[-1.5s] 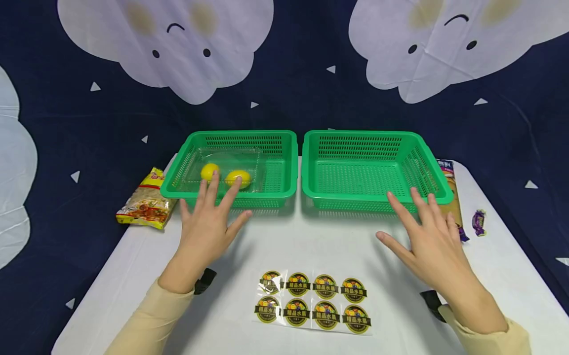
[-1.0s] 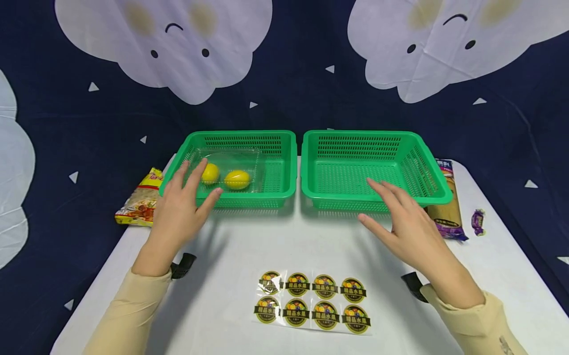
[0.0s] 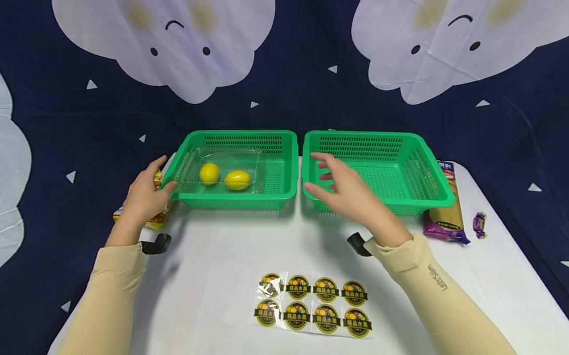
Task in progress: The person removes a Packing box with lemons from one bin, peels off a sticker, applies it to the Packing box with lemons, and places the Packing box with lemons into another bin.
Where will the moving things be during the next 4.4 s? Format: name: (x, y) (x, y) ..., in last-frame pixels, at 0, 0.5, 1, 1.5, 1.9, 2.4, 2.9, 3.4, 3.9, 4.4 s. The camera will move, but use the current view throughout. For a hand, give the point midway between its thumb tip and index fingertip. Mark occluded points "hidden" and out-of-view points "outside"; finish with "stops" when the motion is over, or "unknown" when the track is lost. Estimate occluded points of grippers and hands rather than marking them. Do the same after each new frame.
clear plastic box with two lemons: (223, 170) (223, 170) (223, 170) (223, 170) (223, 170) (221, 169) (220, 168) (219, 168) (218, 166) (217, 146)
right hand: (309, 170) (290, 160) (274, 153) (266, 152) (260, 152) (255, 157) (251, 158) (252, 156) (251, 151) (256, 133)

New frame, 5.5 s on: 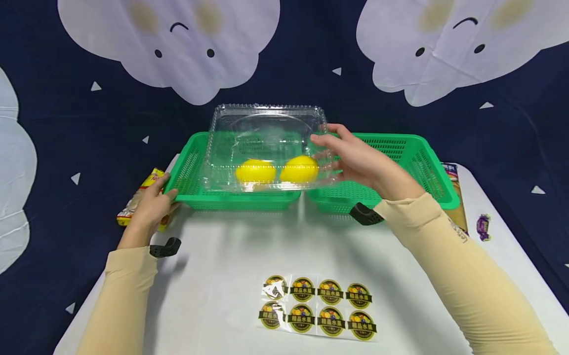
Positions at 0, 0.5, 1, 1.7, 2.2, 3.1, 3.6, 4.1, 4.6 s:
clear plastic box with two lemons: (269, 148) (302, 175) (311, 198) (319, 225) (322, 242) stops
left hand: (170, 179) (174, 180) (229, 175) (261, 209) (268, 227) (273, 230) stops
right hand: (318, 131) (344, 158) (355, 181) (369, 199) (367, 219) (361, 223) stops

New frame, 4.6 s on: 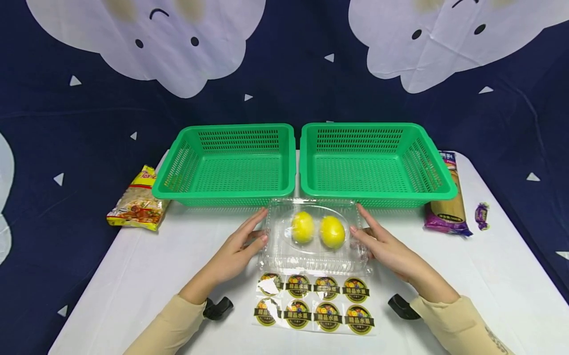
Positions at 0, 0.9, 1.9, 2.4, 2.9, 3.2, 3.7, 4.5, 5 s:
left hand: (269, 224) (262, 274) (265, 284) (254, 303) (253, 314) (254, 316) (257, 321) stops
right hand: (356, 215) (372, 268) (372, 285) (308, 320) (273, 325) (277, 322) (275, 315) (274, 315) (270, 318)

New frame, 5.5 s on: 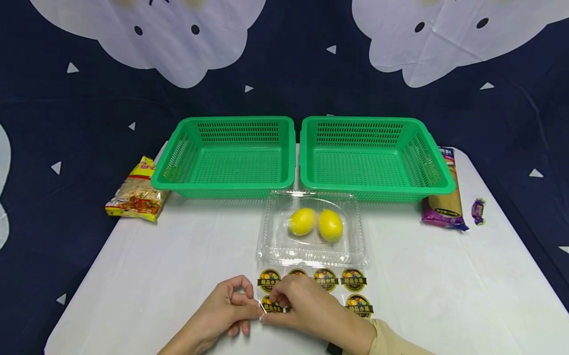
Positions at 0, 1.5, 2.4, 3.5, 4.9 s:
round black and gold sticker: (272, 307) (269, 303) (270, 294) (283, 288) (312, 250)
left hand: (258, 307) (256, 302) (253, 306) (259, 311) (267, 293)
right hand: (267, 313) (274, 311) (279, 301) (294, 287) (323, 250)

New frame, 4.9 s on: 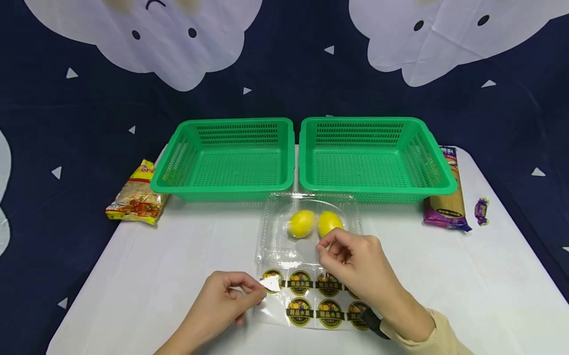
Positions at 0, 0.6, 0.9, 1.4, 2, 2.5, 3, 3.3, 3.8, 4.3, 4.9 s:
round black and gold sticker: (310, 252) (306, 251) (305, 253) (303, 248) (300, 257) (306, 237) (311, 228) (314, 215) (315, 219) (313, 220) (312, 223)
left hand: (266, 296) (300, 247) (297, 248) (291, 246) (289, 246) (290, 238) (298, 231) (301, 222) (303, 224) (302, 225) (301, 228)
right hand: (321, 253) (319, 255) (318, 256) (317, 252) (315, 263) (322, 244) (326, 234) (330, 223) stops

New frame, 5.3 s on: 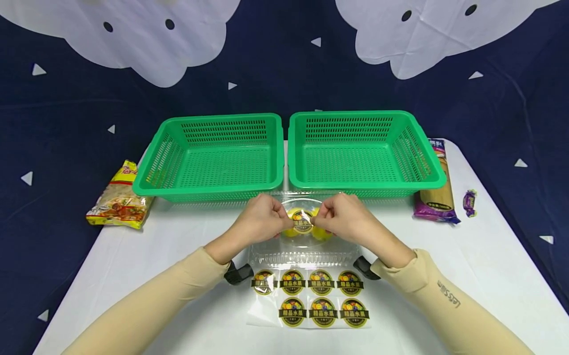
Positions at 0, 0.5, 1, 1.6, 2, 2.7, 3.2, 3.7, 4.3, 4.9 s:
clear plastic box with two lemons: (303, 228) (303, 228) (303, 228) (303, 228) (303, 228) (303, 228) (304, 228) (316, 231) (344, 228) (360, 230)
round black and gold sticker: (302, 222) (303, 221) (303, 221) (304, 220) (304, 221) (303, 221) (304, 221) (315, 223) (344, 218) (358, 221)
left hand: (291, 228) (291, 229) (291, 229) (293, 225) (293, 227) (266, 211) (257, 211) (268, 213) (285, 196) (292, 182)
right hand: (320, 224) (319, 225) (321, 225) (321, 219) (314, 231) (346, 211) (348, 224) (357, 223) (390, 220) (406, 222)

